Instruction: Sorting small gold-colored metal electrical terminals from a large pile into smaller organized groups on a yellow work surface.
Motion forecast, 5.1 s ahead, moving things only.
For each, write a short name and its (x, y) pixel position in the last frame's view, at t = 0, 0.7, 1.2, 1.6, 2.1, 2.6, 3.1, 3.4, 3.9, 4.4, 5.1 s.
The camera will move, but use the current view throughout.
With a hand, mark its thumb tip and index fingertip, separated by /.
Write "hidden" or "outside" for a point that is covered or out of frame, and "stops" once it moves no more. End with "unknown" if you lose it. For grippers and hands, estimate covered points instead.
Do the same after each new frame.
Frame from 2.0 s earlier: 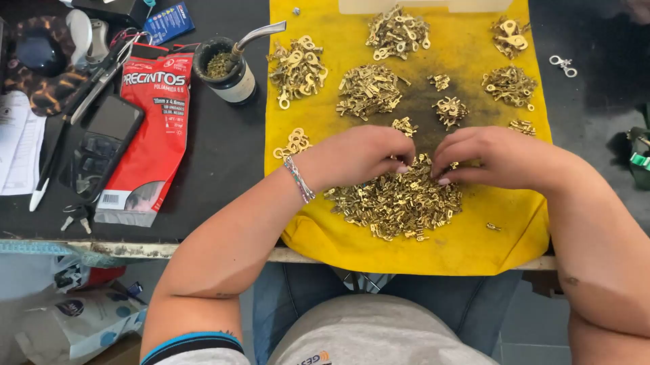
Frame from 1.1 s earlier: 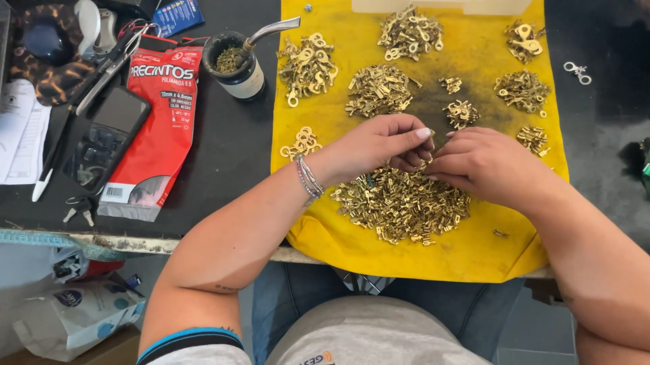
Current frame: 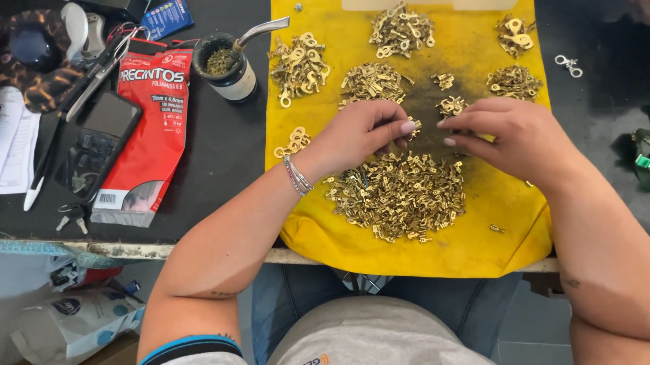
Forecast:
small gold terminal: (416, 126) (431, 143) (526, 80) hidden hidden hidden hidden hidden hidden hidden hidden
left hand: (414, 126)/(409, 139) (428, 141)/(419, 152) (410, 137)/(398, 140) (402, 168)/(400, 158) (405, 184)/(413, 157) (404, 183)/(416, 154) (402, 172)/(406, 160) (404, 168)/(412, 155) (405, 167)/(405, 156) (412, 165)/(402, 164) (413, 165)/(407, 163)
right hand: (451, 142)/(442, 128) (435, 152)/(433, 129) (522, 87)/(528, 77) (535, 135)/(527, 126) (454, 171)/(441, 154) (432, 163)/(429, 150) (429, 163)/(429, 152) (426, 131)/(428, 120) (429, 177)/(427, 152) (438, 175)/(427, 161) (440, 165)/(434, 157)

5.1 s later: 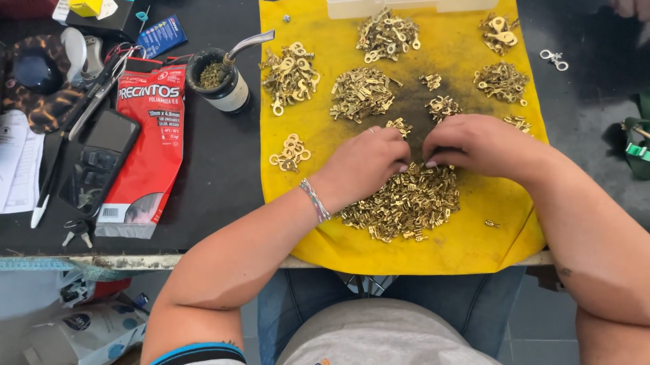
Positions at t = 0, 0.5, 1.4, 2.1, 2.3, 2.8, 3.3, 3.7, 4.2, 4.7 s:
left hand: (405, 166)/(400, 164) (410, 148)/(423, 144) (408, 123)/(427, 135) (409, 124)/(430, 136) (409, 143)/(421, 135) (403, 133)/(414, 129) (411, 145)/(418, 152) (410, 139)/(421, 146) (385, 122)/(391, 109) (412, 150)/(414, 112)
right hand: (433, 164)/(427, 157) (431, 152)/(427, 148) (432, 158)/(428, 160) (436, 152)/(431, 142) (437, 165)/(430, 159) (428, 170)/(419, 166) (425, 157)/(415, 144) (444, 128)/(436, 122) (451, 110)/(456, 106) (415, 155)/(412, 143)

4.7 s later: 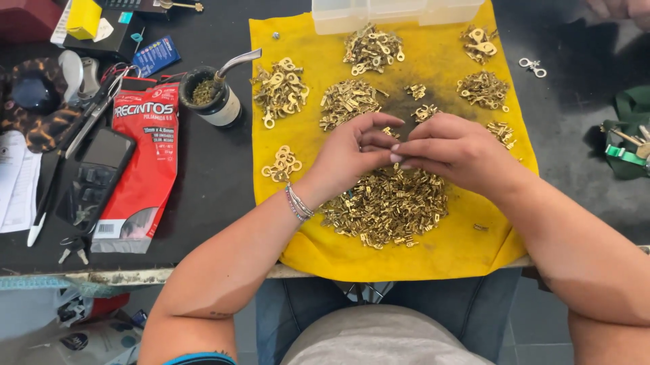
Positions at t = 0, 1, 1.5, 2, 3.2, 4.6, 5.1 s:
left hand: (399, 158)/(399, 122) (384, 150)/(399, 129) (372, 159)/(382, 155) (364, 165)/(375, 160) (387, 159)/(376, 155) (395, 184)/(394, 186) (393, 182)/(398, 186)
right hand: (401, 163)/(398, 152) (509, 133)/(508, 126) (416, 165)/(416, 153) (510, 125)/(509, 124) (430, 149)/(418, 126) (516, 126)/(522, 109) (441, 173)/(437, 166)

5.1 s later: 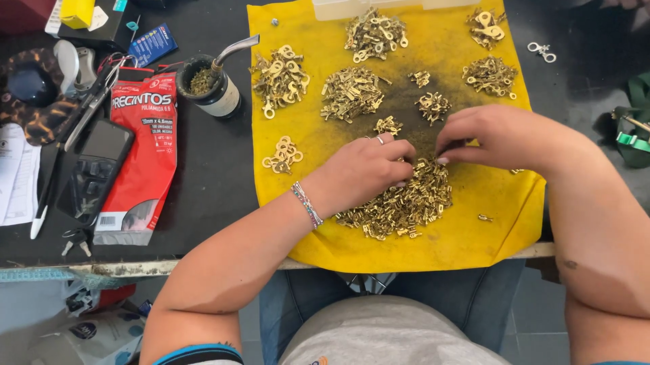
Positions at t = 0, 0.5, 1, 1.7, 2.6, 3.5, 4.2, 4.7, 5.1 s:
left hand: (394, 173)/(399, 177) (392, 168)/(393, 168) (397, 182)/(400, 171) (395, 173)/(395, 169) (398, 159)/(398, 162) (375, 158)/(370, 147) (361, 161)/(362, 155) (377, 158)/(383, 149) (385, 163)/(391, 145)
right hand: (443, 163)/(439, 156) (419, 182)/(413, 169) (425, 174)/(422, 163) (434, 176)/(421, 169) (445, 158)/(432, 144) (405, 126)/(404, 121) (417, 161)/(412, 154) (511, 126)/(513, 119) (404, 176)/(402, 156)

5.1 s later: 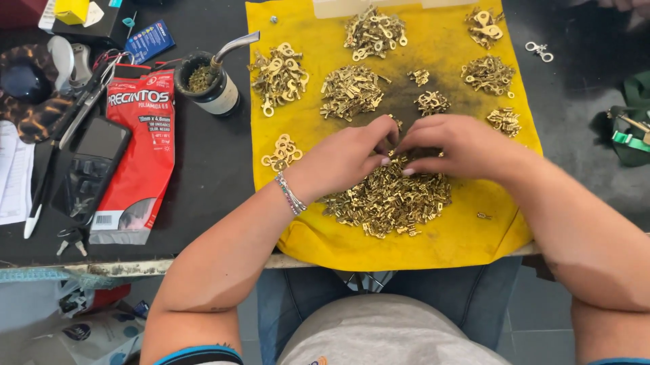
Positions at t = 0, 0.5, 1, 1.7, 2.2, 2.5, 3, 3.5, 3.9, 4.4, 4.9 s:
left hand: (386, 160)/(392, 142) (385, 155)/(386, 142) (392, 173)/(394, 161) (378, 157)/(383, 168) (378, 155)/(382, 164) (398, 157)/(390, 156) (397, 151)/(388, 147) (379, 167)/(373, 150) (378, 169)/(378, 154) (398, 158)/(391, 162) (392, 158)/(389, 167)
right hand: (404, 174)/(402, 153) (403, 134)/(403, 120) (420, 174)/(413, 162) (483, 125)/(481, 118) (510, 116)/(529, 113) (427, 149)/(424, 140) (411, 160)/(413, 153) (397, 162)/(402, 156) (416, 146)/(414, 144) (431, 148)/(423, 137) (450, 128)/(443, 126)

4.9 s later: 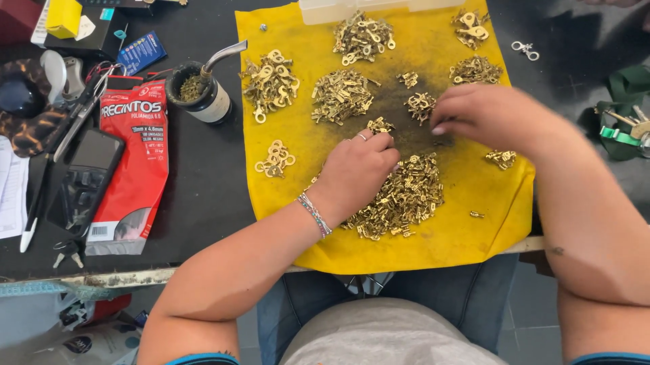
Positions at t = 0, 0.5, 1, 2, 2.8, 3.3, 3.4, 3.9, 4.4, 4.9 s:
small gold terminal: hidden hidden hidden hidden (397, 154) (507, 110) (504, 112) hidden hidden hidden
left hand: (385, 160)/(382, 170) (377, 163)/(390, 165) (398, 156)/(399, 137) (386, 190)/(384, 168) (396, 155)/(389, 146) (367, 159)/(363, 153) (363, 162)/(357, 156) (364, 190)/(371, 175) (371, 173)/(373, 173) (389, 162)/(391, 160)
right hand: (440, 129)/(433, 127) (495, 101)/(495, 96) (406, 161)/(401, 149) (420, 176)/(411, 164) (402, 161)/(405, 151) (508, 116)/(516, 108) (507, 117)/(512, 105) (409, 185)/(394, 170) (408, 180)/(398, 163) (400, 167)/(403, 157)

